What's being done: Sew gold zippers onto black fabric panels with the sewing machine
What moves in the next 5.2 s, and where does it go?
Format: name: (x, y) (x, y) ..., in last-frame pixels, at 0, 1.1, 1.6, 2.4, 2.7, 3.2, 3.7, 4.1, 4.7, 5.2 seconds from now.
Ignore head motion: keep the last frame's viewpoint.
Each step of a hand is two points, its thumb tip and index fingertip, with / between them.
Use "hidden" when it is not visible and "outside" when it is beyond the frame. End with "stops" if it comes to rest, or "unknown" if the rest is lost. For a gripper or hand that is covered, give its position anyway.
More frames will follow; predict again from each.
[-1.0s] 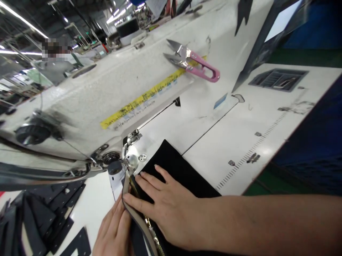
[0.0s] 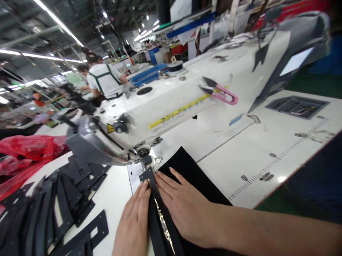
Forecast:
black fabric panel with gold zipper: (181, 206) (172, 191) (167, 188) (170, 189) (170, 191) (171, 186) (173, 184) (173, 189) (169, 180) (167, 175)
left hand: (140, 212)/(151, 191) (144, 190)/(151, 178) (143, 189)/(149, 174) (144, 186)/(150, 174) (144, 185)/(151, 174) (140, 191)/(150, 180) (142, 197)/(151, 187) (146, 198)/(153, 189) (143, 188)/(150, 179) (142, 180)/(149, 173)
right hand: (162, 211)/(150, 185) (164, 189)/(144, 178) (164, 187)/(143, 174) (163, 185)/(144, 175) (161, 185)/(145, 176) (161, 226)/(156, 216) (166, 230)/(162, 228) (169, 243)/(166, 236) (166, 214)/(153, 215) (159, 202)/(149, 204)

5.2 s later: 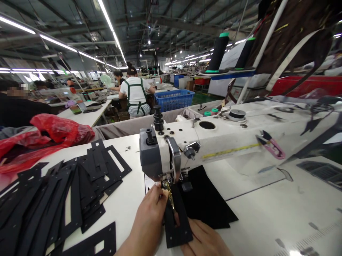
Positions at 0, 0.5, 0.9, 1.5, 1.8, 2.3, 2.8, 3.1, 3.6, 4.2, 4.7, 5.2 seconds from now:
black fabric panel with gold zipper: (195, 205) (198, 197) (193, 199) (191, 201) (193, 197) (195, 193) (194, 198) (194, 195) (190, 184) (186, 183) (184, 182) (182, 181)
left hand: (166, 200)/(172, 194) (165, 204)/(171, 196) (164, 208)/(169, 205) (171, 206)/(177, 202) (172, 206)/(176, 204) (164, 215)/(175, 203) (169, 232)/(179, 221) (170, 223)/(177, 216) (164, 196)/(173, 193) (163, 203)/(169, 200) (162, 199)/(169, 194) (163, 194)/(167, 191)
right hand: (185, 235)/(171, 231) (175, 212)/(169, 201) (177, 194)/(172, 197) (178, 187)/(177, 186) (179, 182)/(177, 181) (183, 220)/(180, 213) (183, 235)/(174, 230) (182, 228)/(174, 226) (174, 206)/(170, 207) (182, 202)/(173, 199) (181, 196)/(175, 195) (180, 192)/(173, 191)

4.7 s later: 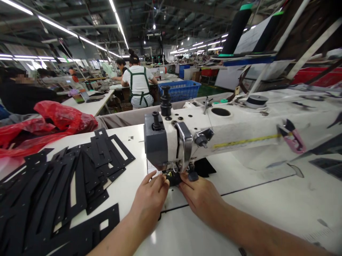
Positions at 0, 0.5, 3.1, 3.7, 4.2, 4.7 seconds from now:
black fabric panel with gold zipper: (187, 173) (185, 172) (213, 202) (215, 204) (210, 206) (205, 208)
left hand: (165, 188)/(171, 184) (165, 183)/(169, 181) (228, 247)/(232, 217) (226, 255)/(236, 236) (167, 186)/(170, 181) (165, 184)/(168, 182)

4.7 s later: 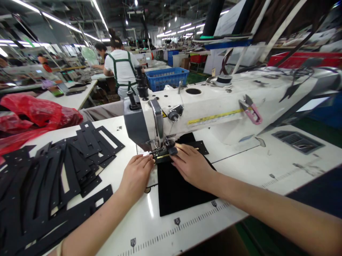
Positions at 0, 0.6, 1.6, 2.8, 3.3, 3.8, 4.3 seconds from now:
black fabric panel with gold zipper: (186, 178) (188, 177) (187, 176) (183, 171) (186, 171) (185, 171) (170, 189)
right hand: (172, 164)/(169, 158) (162, 173)/(160, 166) (164, 164)/(161, 158) (163, 157)/(160, 158) (165, 157)/(160, 159) (163, 157)/(160, 157) (164, 178)/(163, 166)

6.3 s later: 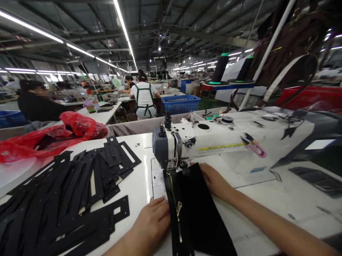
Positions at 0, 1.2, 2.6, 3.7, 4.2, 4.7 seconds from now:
black fabric panel with gold zipper: (193, 212) (196, 207) (200, 207) (195, 197) (196, 199) (191, 181)
left hand: (169, 223)/(181, 222) (168, 195)/(173, 190) (170, 192)/(177, 186) (165, 193)/(176, 187) (169, 205)/(178, 199) (178, 203)/(177, 208)
right hand: (191, 172)/(189, 167) (198, 163)/(196, 166) (180, 186)/(175, 178) (182, 200)/(176, 193) (191, 235)/(180, 228) (182, 204)/(185, 208)

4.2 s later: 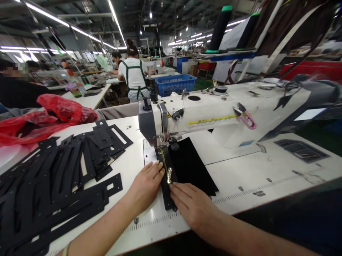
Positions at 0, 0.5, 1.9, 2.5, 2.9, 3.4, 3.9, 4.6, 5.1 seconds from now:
black fabric panel with gold zipper: (184, 172) (179, 156) (182, 168) (179, 160) (178, 156) stops
left hand: (158, 179)/(167, 174) (166, 177)/(165, 181) (160, 174)/(167, 171) (159, 166)/(164, 165) (157, 160)/(163, 160) (156, 161)/(163, 163) (155, 160)/(161, 163) (156, 163)/(159, 162) (158, 163)/(158, 163)
right hand: (177, 202)/(169, 197) (170, 177)/(172, 180) (175, 187)/(167, 187) (170, 172)/(164, 173) (167, 167)/(162, 166) (168, 170)/(160, 167) (168, 167)/(158, 165) (164, 152)/(163, 153) (163, 152)/(164, 153)

